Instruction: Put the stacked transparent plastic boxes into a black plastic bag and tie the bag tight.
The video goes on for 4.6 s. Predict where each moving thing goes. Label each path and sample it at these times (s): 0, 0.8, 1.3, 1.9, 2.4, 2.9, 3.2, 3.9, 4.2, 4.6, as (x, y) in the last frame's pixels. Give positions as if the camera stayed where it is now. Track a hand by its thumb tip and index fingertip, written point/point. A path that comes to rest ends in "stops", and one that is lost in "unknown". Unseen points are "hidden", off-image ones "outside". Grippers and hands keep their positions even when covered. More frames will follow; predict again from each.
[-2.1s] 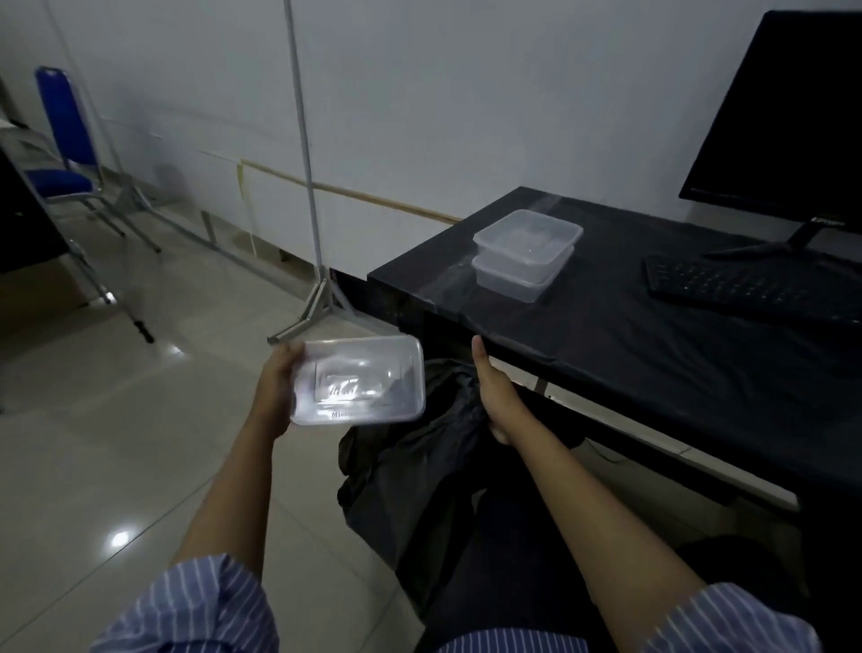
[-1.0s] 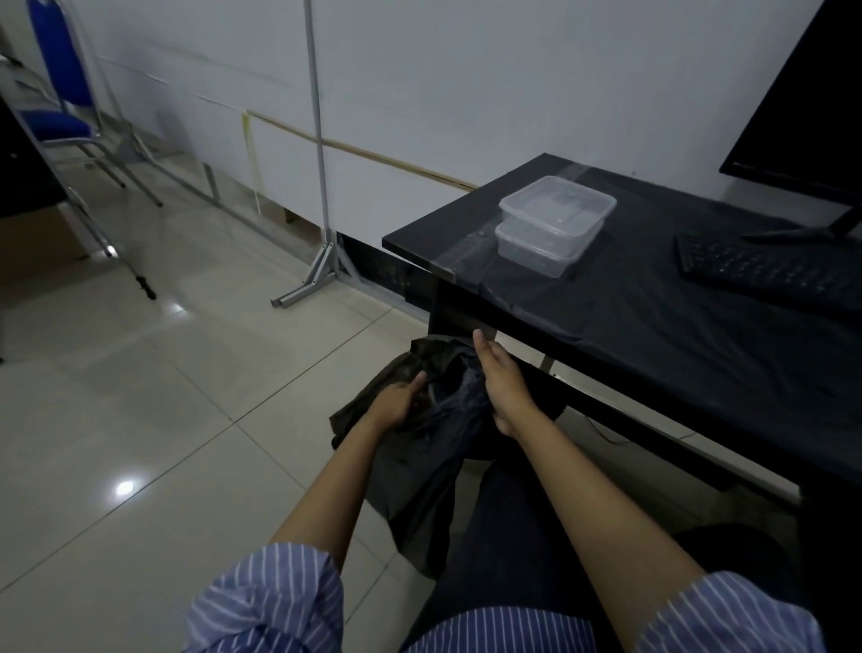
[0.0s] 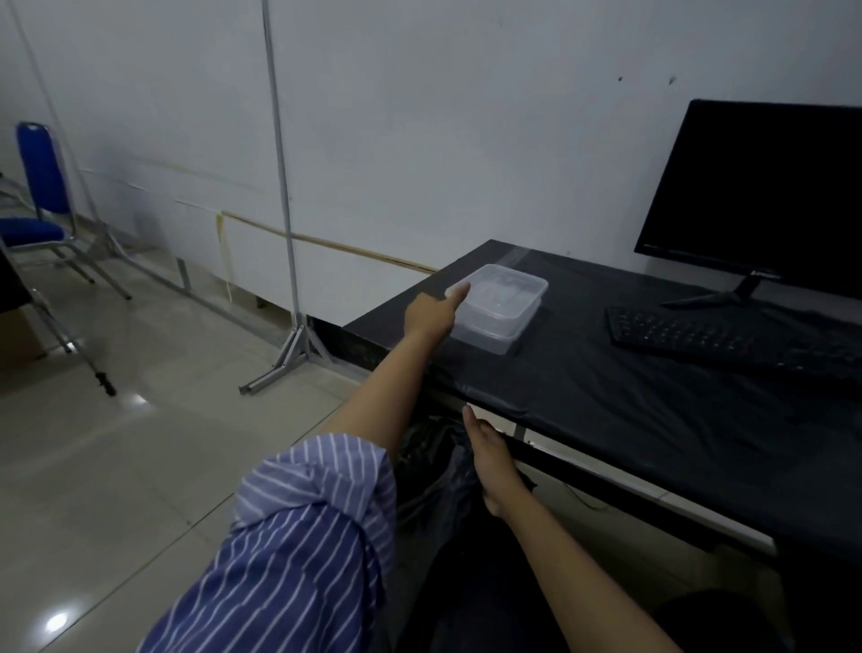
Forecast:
transparent plastic box: (496, 296) (382, 370) (352, 468) (386, 484) hidden hidden hidden hidden hidden hidden
black plastic bag: (431, 505) (389, 543) (375, 563) (385, 561) (396, 544) (388, 557) (365, 575) (337, 530) (341, 549) (359, 579)
left hand: (467, 281)/(441, 318) (322, 348)/(336, 358) (308, 427)/(323, 425) (370, 459)/(381, 458) (391, 489)/(328, 454) (342, 536)/(333, 551) (325, 484)/(337, 522) (276, 432)/(300, 436) (290, 416)/(325, 434) (399, 498)/(397, 502)
right hand: (463, 407)/(452, 416) (456, 409)/(446, 416) (443, 410)/(441, 419) (432, 412)/(432, 422) (446, 407)/(431, 433) (454, 412)/(440, 442) (443, 422)/(456, 434) (398, 467)/(396, 469) (398, 449)/(391, 452) (400, 460)/(392, 462)

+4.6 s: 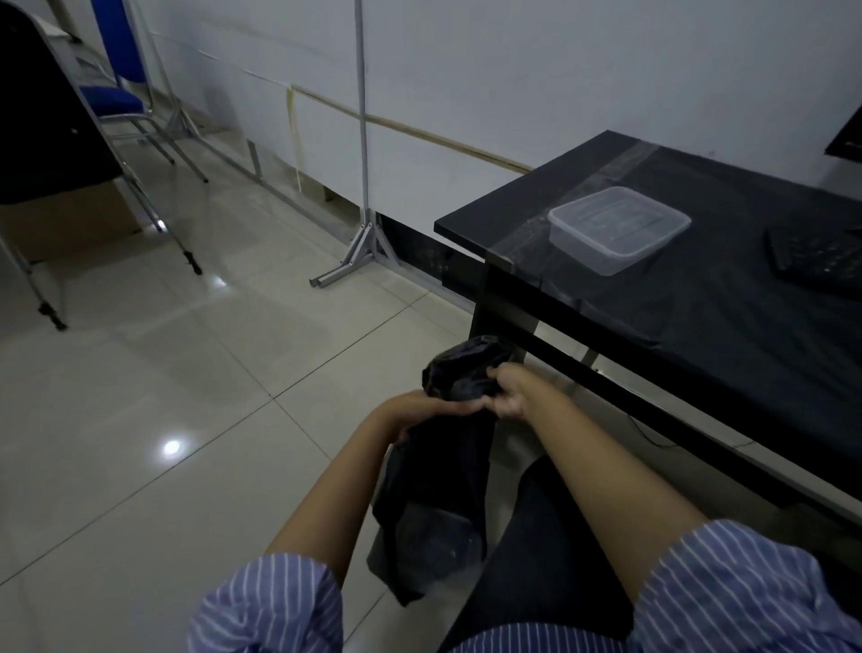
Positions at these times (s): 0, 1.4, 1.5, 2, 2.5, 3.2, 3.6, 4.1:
transparent plastic box: hidden (374, 487) (377, 484) (393, 434) (410, 410) (414, 432) (416, 438) (413, 423)
black plastic bag: (435, 478) (369, 394) (368, 395) (406, 442) (405, 390) (412, 402) (417, 408) (413, 402)
left hand: (486, 413)/(477, 414) (360, 321)/(368, 329) (347, 321)/(358, 327) (319, 358)/(329, 380) (323, 308)/(324, 335) (339, 314)/(347, 337) (354, 329)/(322, 316) (367, 314)/(375, 311)
right hand: (482, 373)/(471, 373) (399, 454)/(404, 472) (404, 447)/(402, 467) (455, 366)/(457, 381) (483, 308)/(497, 339) (505, 342)/(508, 371) (499, 341)/(517, 337) (469, 340)/(483, 341)

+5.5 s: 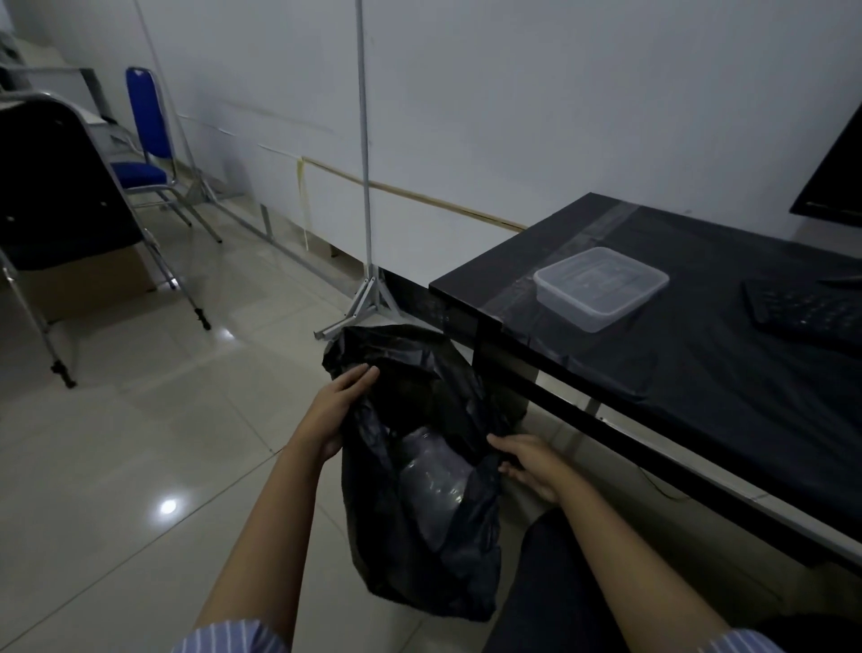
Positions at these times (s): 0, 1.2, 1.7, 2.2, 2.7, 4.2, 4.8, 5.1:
transparent plastic box: (434, 482) (448, 468) (454, 448) (449, 462) (458, 473) hidden hidden hidden
black plastic bag: (420, 471) (448, 462) (447, 461) (443, 471) (443, 493) (405, 489) (410, 495) (414, 492)
left hand: (378, 373)/(380, 369) (423, 459)/(346, 436) (388, 396)/(384, 367) (401, 412)/(385, 391) (391, 437)/(366, 412) (409, 420)/(399, 380) (415, 418)/(407, 369) (426, 416)/(415, 367)
right hand: (487, 439)/(490, 446) (554, 403)/(547, 400) (544, 411)/(539, 405) (520, 440)/(518, 438) (523, 417)/(521, 399) (507, 425)/(500, 426) (542, 284)/(545, 290) (592, 281)/(673, 296)

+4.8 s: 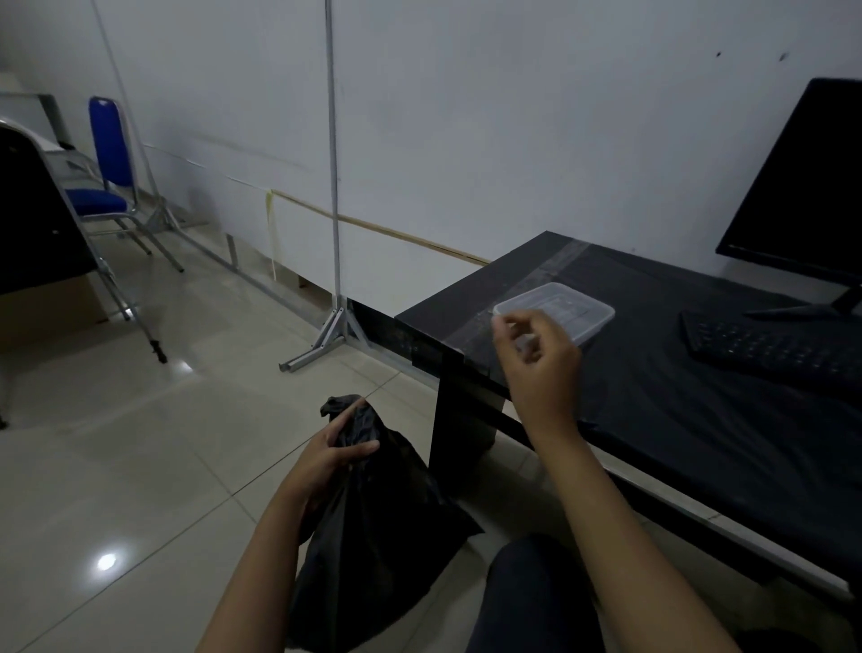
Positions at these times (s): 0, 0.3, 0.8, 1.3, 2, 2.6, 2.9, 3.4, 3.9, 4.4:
transparent plastic box: (558, 311) (552, 317) (523, 283) (403, 407) (389, 440) (379, 465) (369, 497) hidden hidden hidden
black plastic bag: (374, 532) (378, 528) (376, 532) (358, 525) (341, 516) (337, 490) (336, 519) (355, 512) (383, 544) (337, 551)
left hand: (380, 450)/(372, 401) (390, 449)/(380, 399) (381, 448)/(376, 398) (351, 443)/(350, 390) (363, 426)/(364, 371) (264, 381)/(318, 347) (280, 417)/(276, 388) (323, 442)/(328, 425) (374, 483)/(380, 478) (312, 488)/(325, 467)
right hand: (497, 319)/(501, 325) (545, 316)/(617, 328) (526, 323)/(557, 300) (426, 437)/(434, 410) (367, 468)/(379, 467) (425, 490)/(443, 507) (445, 462)/(438, 482) (432, 419)/(434, 432) (430, 427)/(444, 438) (431, 538)/(437, 511)

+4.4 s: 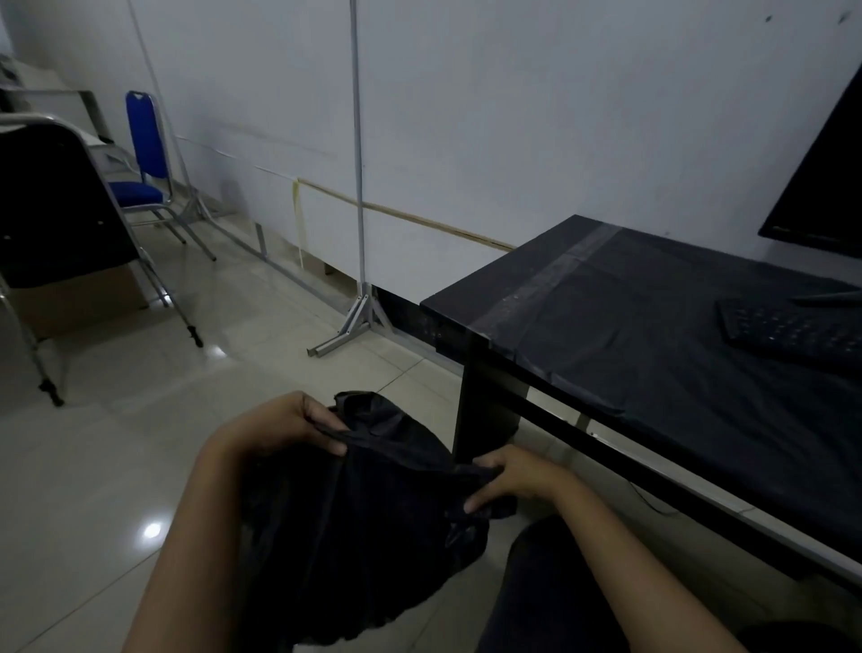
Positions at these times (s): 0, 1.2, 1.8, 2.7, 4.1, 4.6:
black plastic bag: (366, 525) outside outside (812, 652) (799, 622) (780, 630)
left hand: (344, 464)/(355, 446) (741, 485)/(742, 471) (638, 501)/(585, 442) (533, 422)/(528, 402) (578, 369)/(585, 375) (671, 466)/(654, 433)
right hand: (456, 517)/(461, 492) outside outside outside outside outside

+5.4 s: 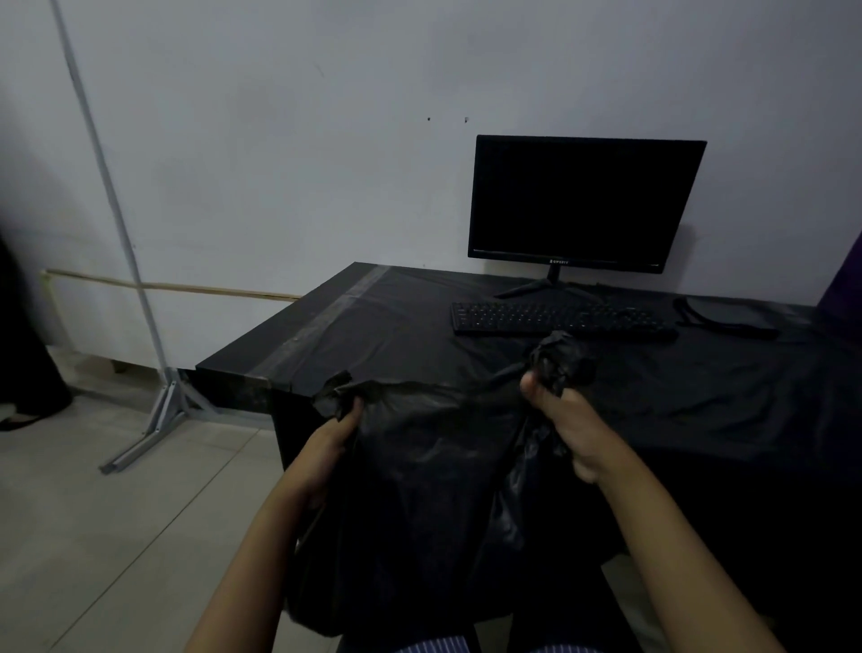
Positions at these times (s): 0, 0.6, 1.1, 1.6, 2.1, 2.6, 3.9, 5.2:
black plastic bag: (444, 501) (440, 511) (442, 518) (450, 541) (457, 542) (453, 563) (467, 586) (460, 586)
left hand: (369, 398)/(392, 412) (369, 402)/(404, 406) (405, 432)/(431, 413) (411, 379)/(429, 415) (401, 447)/(420, 464) (441, 442)/(436, 433) (424, 488)/(443, 481) (411, 442)/(425, 476)
right hand: (511, 371)/(494, 393) (507, 365)/(505, 395) (481, 394)/(491, 389) (496, 380)/(481, 417) (505, 378)/(519, 412) (452, 467)/(444, 457) (490, 448)/(487, 477) (467, 441)/(451, 478)

